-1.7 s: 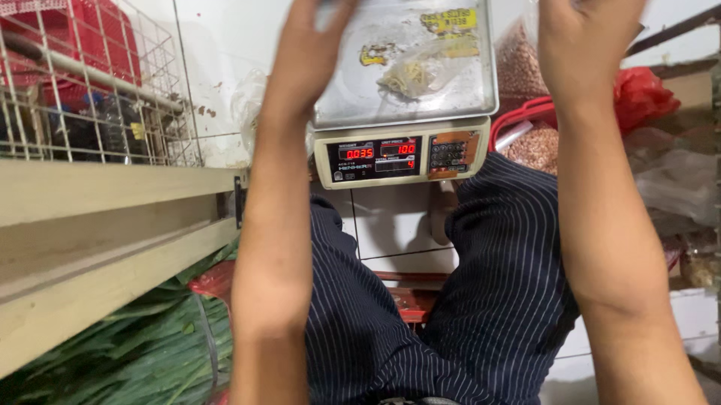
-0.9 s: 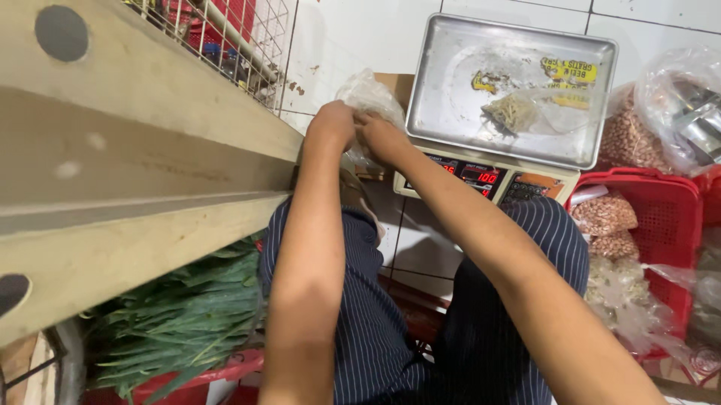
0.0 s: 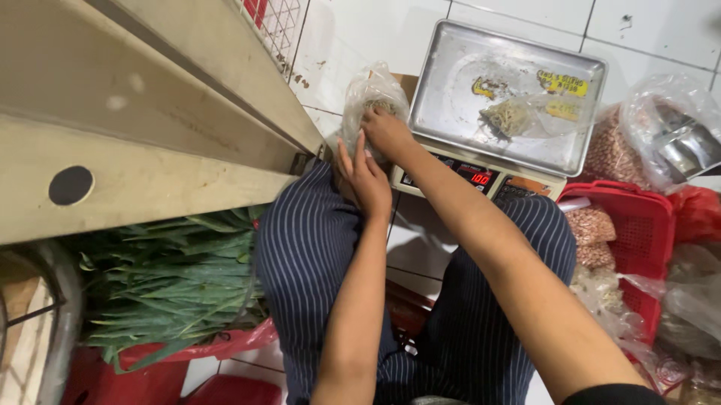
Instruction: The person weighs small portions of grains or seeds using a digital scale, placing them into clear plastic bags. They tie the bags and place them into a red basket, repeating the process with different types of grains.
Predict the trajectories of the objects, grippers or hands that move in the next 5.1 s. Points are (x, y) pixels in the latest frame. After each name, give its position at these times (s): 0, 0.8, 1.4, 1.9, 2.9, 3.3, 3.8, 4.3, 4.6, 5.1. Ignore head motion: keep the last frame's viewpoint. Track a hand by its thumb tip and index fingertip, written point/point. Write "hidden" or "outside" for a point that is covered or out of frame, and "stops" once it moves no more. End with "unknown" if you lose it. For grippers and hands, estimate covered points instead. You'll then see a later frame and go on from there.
small clear plastic bag of pale dried bits: (513, 118) (513, 118) (513, 118) (525, 108) (539, 107) (535, 110) (536, 120) (530, 113) (526, 113) (464, 89)
clump of pale dried bits: hidden (382, 106) (492, 57) (621, 74) (596, 78) (593, 77) hidden hidden hidden hidden
left hand: (367, 155)/(360, 131) (363, 141)/(364, 113) (443, 88)/(441, 40) (572, 101)/(563, 80) (567, 92)/(585, 65) (566, 92)/(587, 63) (566, 98)/(575, 88) (562, 109)/(564, 73) (544, 88)/(553, 67) (515, 41)/(519, 31)
right hand: (368, 136)/(365, 129) (385, 113)/(388, 101) (502, 64)/(495, 52) (631, 80)/(629, 68) (597, 92)/(606, 78) (596, 89)/(608, 73) (626, 73)/(624, 63) (649, 72)/(641, 63) (651, 70)/(643, 64) (522, 99)/(523, 91)

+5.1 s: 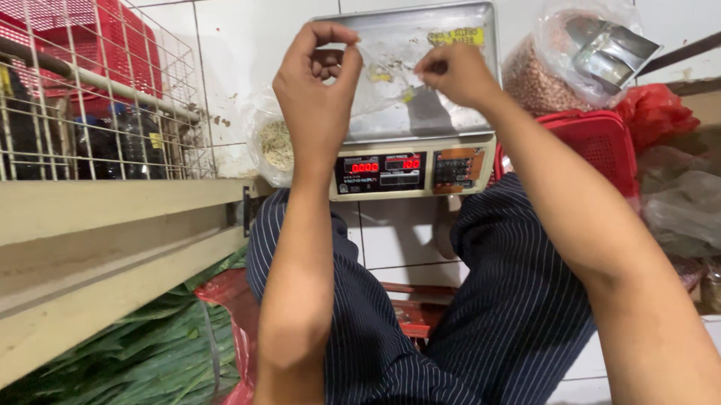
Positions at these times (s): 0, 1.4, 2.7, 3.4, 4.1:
small clear plastic bag of pale dried bits: (367, 83) (425, 81) (422, 98) stops
left hand: (352, 50)/(349, 40) (414, 73)/(426, 49) (405, 62)/(404, 37) (276, 170)/(277, 142) (276, 171)/(269, 134)
right hand: (421, 76)/(419, 68) (450, 40)/(461, 27) (452, 62)/(465, 35) (301, 149)/(292, 144) (305, 156)/(296, 146)

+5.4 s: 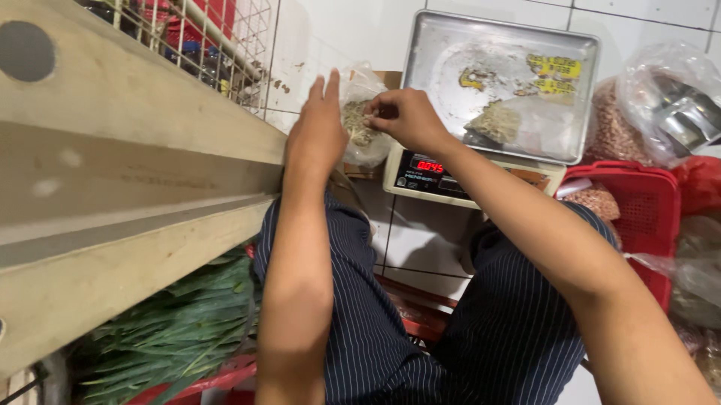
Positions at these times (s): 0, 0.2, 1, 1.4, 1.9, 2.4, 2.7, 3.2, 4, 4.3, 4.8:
small clear plastic bag of pale dried bits: (502, 121) (502, 121) (526, 120) (531, 120) (535, 124) (534, 122) (523, 122) (517, 139) (526, 141) (520, 132) (500, 125)
small pinch of pale dried bits: (366, 119) (418, 100) (575, 111) (584, 107) hidden hidden hidden hidden hidden hidden hidden
left hand: (331, 132)/(331, 74) (361, 74)/(355, 41) (536, 133)/(549, 72) (540, 133)/(552, 70) (544, 136)/(555, 71) (541, 126)/(552, 66) (549, 95)/(562, 49) (535, 194)/(561, 112) (561, 165)/(551, 151) (546, 136)/(537, 124) (548, 91)/(539, 83)
right hand: (368, 122)/(369, 114) (416, 105)/(414, 97) (577, 119)/(588, 103) (594, 116)/(598, 98) (599, 119)/(598, 101) (594, 128)/(633, 81) (619, 115)/(624, 96) (581, 124)/(582, 111) (631, 126)/(619, 113) (624, 127)/(635, 122) (519, 117)/(504, 103)

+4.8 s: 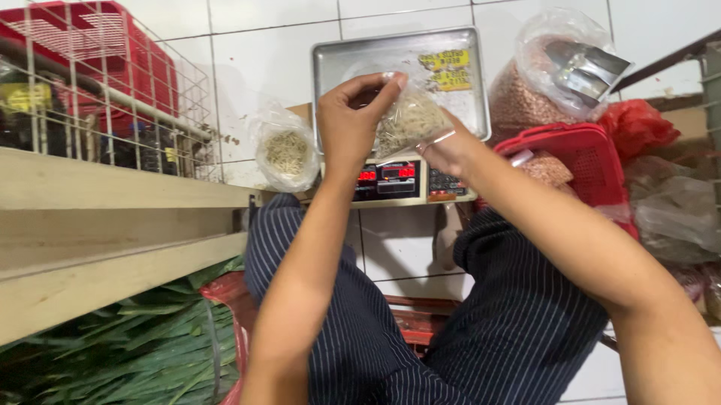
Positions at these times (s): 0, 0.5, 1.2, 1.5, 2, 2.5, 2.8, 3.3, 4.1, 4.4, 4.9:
small clear plastic bag of pale dried bits: (408, 119) (408, 93) (414, 148) (417, 147) (417, 130) (410, 124) (422, 125) (430, 132) (421, 139) stops
left hand: (399, 83)/(395, 79) (386, 87)/(374, 85) (419, 130)/(408, 121) (421, 123)/(421, 112) (416, 108)/(414, 103) (407, 94)/(407, 84) (421, 102)/(420, 87) (424, 110)/(419, 90) (415, 114)/(418, 101) (416, 113)/(414, 105) (416, 117)/(413, 107)
right hand: (412, 109)/(398, 100) (399, 118)/(395, 116) (439, 103)/(432, 109) (439, 120)/(423, 104) (425, 121)/(428, 112) (421, 119)/(426, 98) (424, 100)/(437, 90) (439, 96)/(436, 96) (430, 111)/(424, 108) (432, 128)/(417, 92) (444, 74)/(432, 70)

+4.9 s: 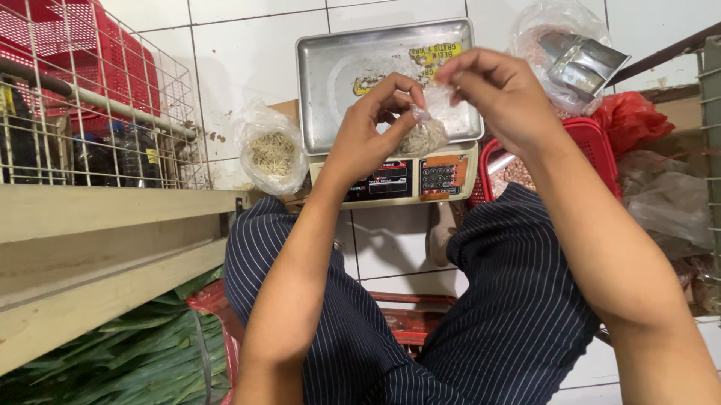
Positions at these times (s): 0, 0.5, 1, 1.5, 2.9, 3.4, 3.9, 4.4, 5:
small clear plastic bag of pale dried bits: (421, 135) (423, 130) (427, 138) (432, 149) (564, 224) (564, 224) (564, 224) hidden hidden
left hand: (419, 116)/(416, 106) (428, 110)/(417, 99) (441, 121)/(445, 123) (448, 122)/(447, 132) (646, 216)/(649, 203) (560, 219)/(564, 211) (471, 140)/(489, 127) (263, 126)/(254, 115) (261, 79)/(261, 68)
right hand: (449, 72)/(436, 67) (435, 96)/(432, 95) (462, 68)/(462, 67) (464, 70)/(465, 66) (713, 265)/(708, 258) (648, 254)/(638, 245) (629, 191)/(613, 180) (295, 114)/(291, 107) (298, 84)/(291, 71)

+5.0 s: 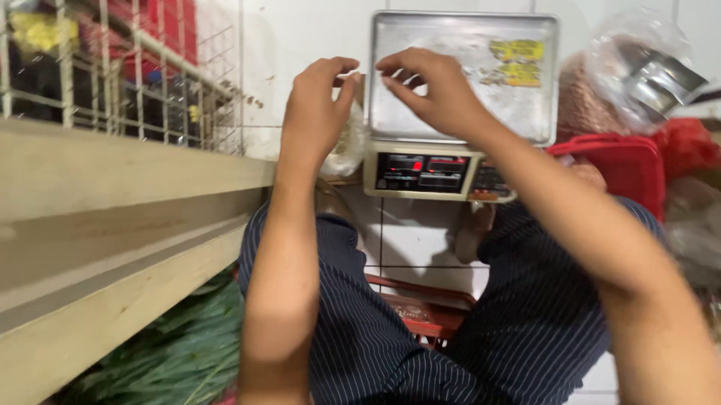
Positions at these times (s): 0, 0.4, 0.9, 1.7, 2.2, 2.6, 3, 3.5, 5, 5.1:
left hand: (357, 76)/(356, 63) (489, 78)/(491, 68) (564, 79)/(558, 70) (503, 38)/(518, 44) (439, 62)/(460, 69) (385, 92)/(404, 95) (435, 149)/(446, 150) (476, 256)/(479, 247) (499, 297)/(504, 284) (505, 299)/(521, 282)
right hand: (390, 85)/(385, 70) (631, 66)/(624, 56) (630, 71)/(626, 61) (578, 81)/(577, 72) (556, 84)/(554, 79) (550, 101)/(545, 94) (517, 149)/(516, 132) (575, 237)/(579, 220) (531, 286)/(553, 273) (535, 299)/(553, 292)

